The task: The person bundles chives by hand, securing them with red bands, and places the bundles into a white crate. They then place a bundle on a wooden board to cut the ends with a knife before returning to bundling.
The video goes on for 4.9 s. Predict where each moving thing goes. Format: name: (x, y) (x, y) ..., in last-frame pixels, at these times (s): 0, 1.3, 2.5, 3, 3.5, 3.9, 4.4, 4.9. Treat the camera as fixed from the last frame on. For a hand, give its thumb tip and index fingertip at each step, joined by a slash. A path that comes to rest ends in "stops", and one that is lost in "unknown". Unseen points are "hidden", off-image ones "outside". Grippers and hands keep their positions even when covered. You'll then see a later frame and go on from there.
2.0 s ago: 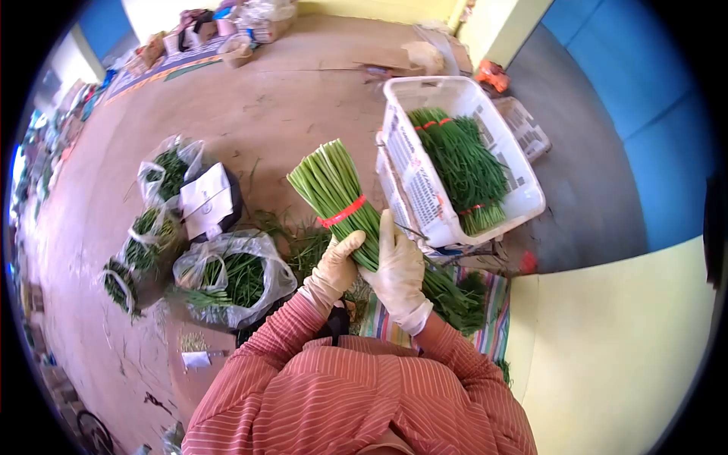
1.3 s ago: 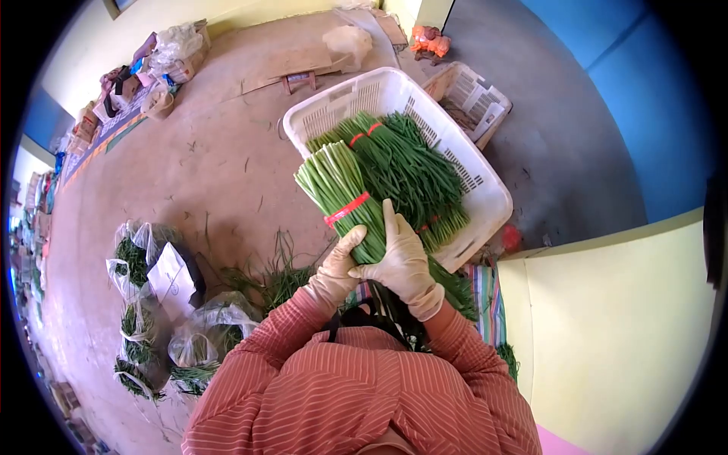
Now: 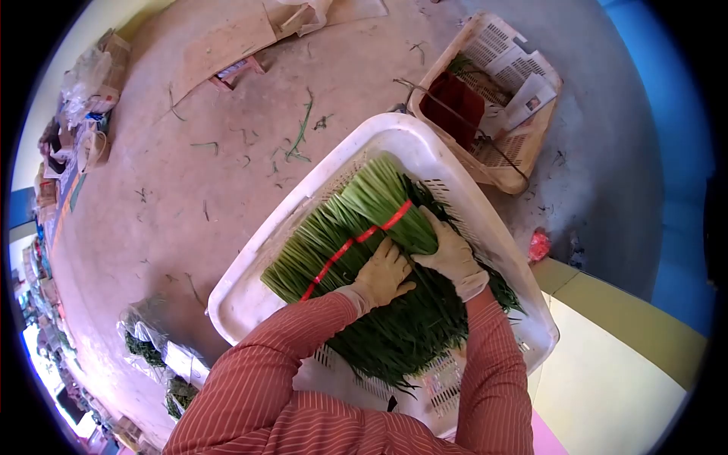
red-banded chive bundle: (416, 231) (444, 238) (457, 274) stops
red-banded chive bundle: hidden hidden (429, 404) (429, 404) (429, 404) (430, 404) (431, 426) (484, 444)
left hand: (413, 285)/(406, 257) (425, 223)/(437, 202) (460, 314)/(474, 290) (487, 388)/(487, 370) (485, 358)/(483, 339) (445, 387)/(461, 378) (444, 422)/(438, 413) (499, 449)/(491, 449)
right hand: (416, 252)/(425, 204) (427, 248)/(455, 221) (450, 378)/(466, 361) (412, 454)/(415, 449) (415, 446)/(418, 444) (407, 414)/(417, 420) (423, 434)/(419, 429) outside

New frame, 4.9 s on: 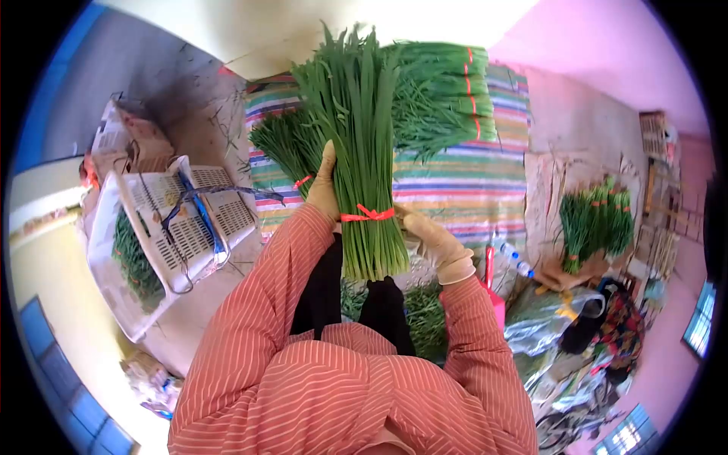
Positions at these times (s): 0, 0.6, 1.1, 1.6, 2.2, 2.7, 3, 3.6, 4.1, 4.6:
red-banded chive bundle: (362, 165) (209, 244) (160, 290) (119, 273) (177, 276) (181, 275) (181, 275) (171, 282) (128, 283) (133, 262)
left hand: (326, 143)/(378, 148) (159, 282)/(169, 239) (128, 306)/(121, 272) (121, 334)/(124, 321) (170, 298)/(157, 273) (176, 296)/(162, 270) (175, 295)/(161, 269) (143, 291)/(142, 285) (117, 307)/(122, 289) (122, 297)/(124, 282)
right hand: (405, 219)/(379, 209) (260, 346)/(224, 276) (179, 345)/(140, 283) (126, 298)/(108, 270) (172, 280)/(175, 258) (182, 278)/(188, 269) (177, 266)/(186, 247) (184, 280)/(185, 258) (111, 316)/(112, 299) (91, 277)/(89, 266)

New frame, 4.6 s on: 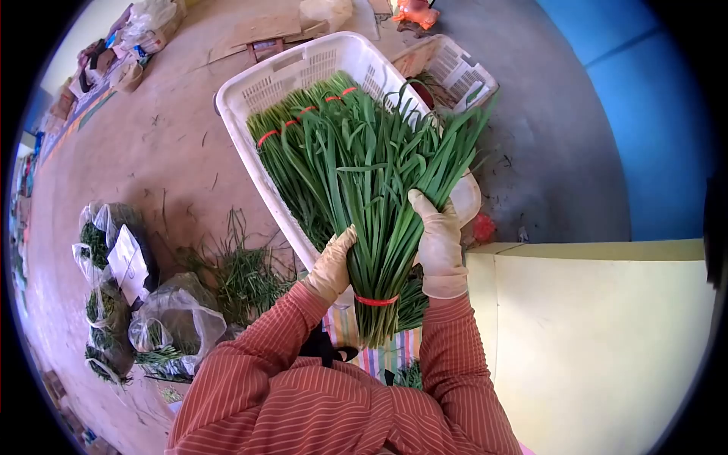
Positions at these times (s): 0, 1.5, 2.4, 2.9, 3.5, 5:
red-banded chive bundle: (381, 227) (367, 289) (366, 281) (357, 266) (348, 286) (372, 307)
left hand: (353, 224)/(367, 222) (352, 301)/(363, 292) (348, 287)/(367, 282) (347, 262)/(389, 249) (357, 271)/(384, 265) (390, 315)/(411, 327)
right hand: (413, 192)/(422, 177) (488, 235)/(526, 218) (404, 327)/(435, 281) (388, 343)/(424, 297) (365, 281)/(371, 248) (409, 309)/(421, 298)

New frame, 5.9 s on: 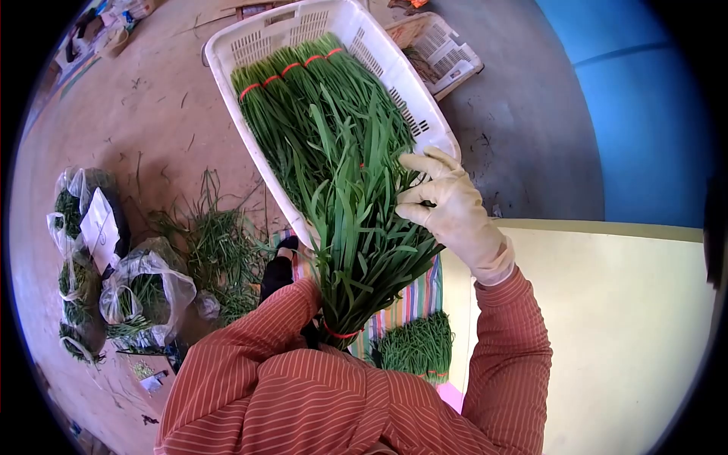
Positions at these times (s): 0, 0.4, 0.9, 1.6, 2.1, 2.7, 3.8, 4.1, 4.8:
red-banded chive bundle: (358, 250) hidden hidden (345, 251) (341, 248) (370, 229) (351, 212) (339, 125) (290, 167)
right hand: (405, 216)/(404, 199) (480, 175)/(492, 159) (491, 211)/(511, 193) (387, 218)/(381, 210) (349, 219)/(364, 191) (402, 208)/(418, 183) (387, 270)/(367, 245) (339, 208)/(373, 144) (316, 216)/(317, 197)

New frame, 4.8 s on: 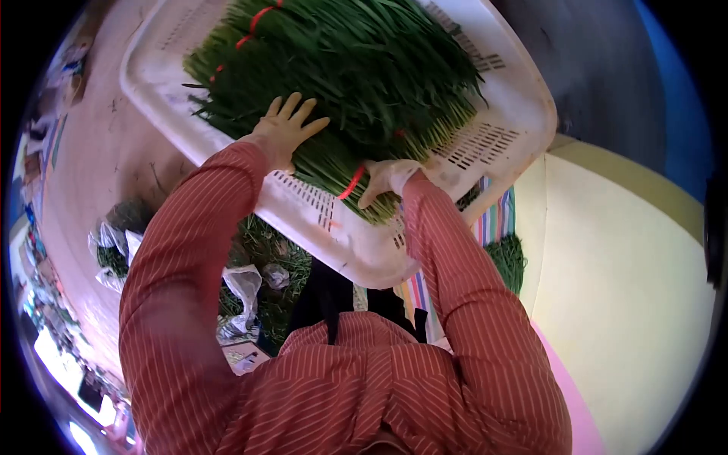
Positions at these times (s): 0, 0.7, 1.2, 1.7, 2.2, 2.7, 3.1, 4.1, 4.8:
red-banded chive bundle: (313, 154) (308, 137) hidden hidden hidden hidden hidden hidden hidden
red-banded chive bundle: hidden (458, 291) (458, 291) (458, 291) (459, 293) (480, 372) (493, 392) (436, 442) (412, 434)
left hand: (285, 172)/(326, 118) (272, 160)/(321, 103) (432, 277)/(446, 252) (459, 321)/(454, 305) (414, 317)/(401, 307) (475, 389)/(498, 382) (496, 410)/(516, 391) outside outside
right hand: (365, 208)/(360, 170) (413, 303)/(428, 277) (439, 361)/(444, 354) (458, 331)/(464, 328) (463, 309)/(468, 303) (483, 391)/(478, 383) (520, 403)/(512, 388) outside outside

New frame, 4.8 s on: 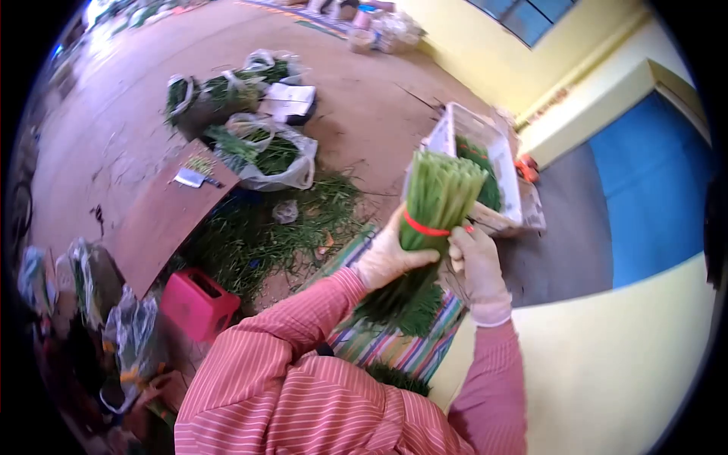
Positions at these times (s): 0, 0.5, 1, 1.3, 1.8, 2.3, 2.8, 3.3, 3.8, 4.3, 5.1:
red-banded chive bundle: (415, 253) (385, 264) (459, 273) (442, 241) (396, 272) (422, 314) (423, 288) (417, 233) (437, 173) (434, 149) (476, 134)
left hand: (430, 255)/(413, 204) (346, 240)/(368, 243) (309, 183)/(346, 200) (411, 216)/(440, 237) (264, 193)/(305, 185) (453, 315)/(462, 284) (448, 256)/(452, 251) (438, 203)/(444, 197) (413, 136)/(435, 157) (432, 135)/(439, 146) (474, 129)/(472, 129)
right hand: (456, 228)/(451, 239) (404, 292)/(408, 300) (494, 235)/(502, 242) (448, 264)/(453, 266) (489, 276)/(493, 283) (469, 293)/(479, 297) (459, 264)/(463, 257) (460, 185)/(464, 175) (430, 164)/(428, 132) (456, 141)/(465, 142) (484, 115)/(489, 118)

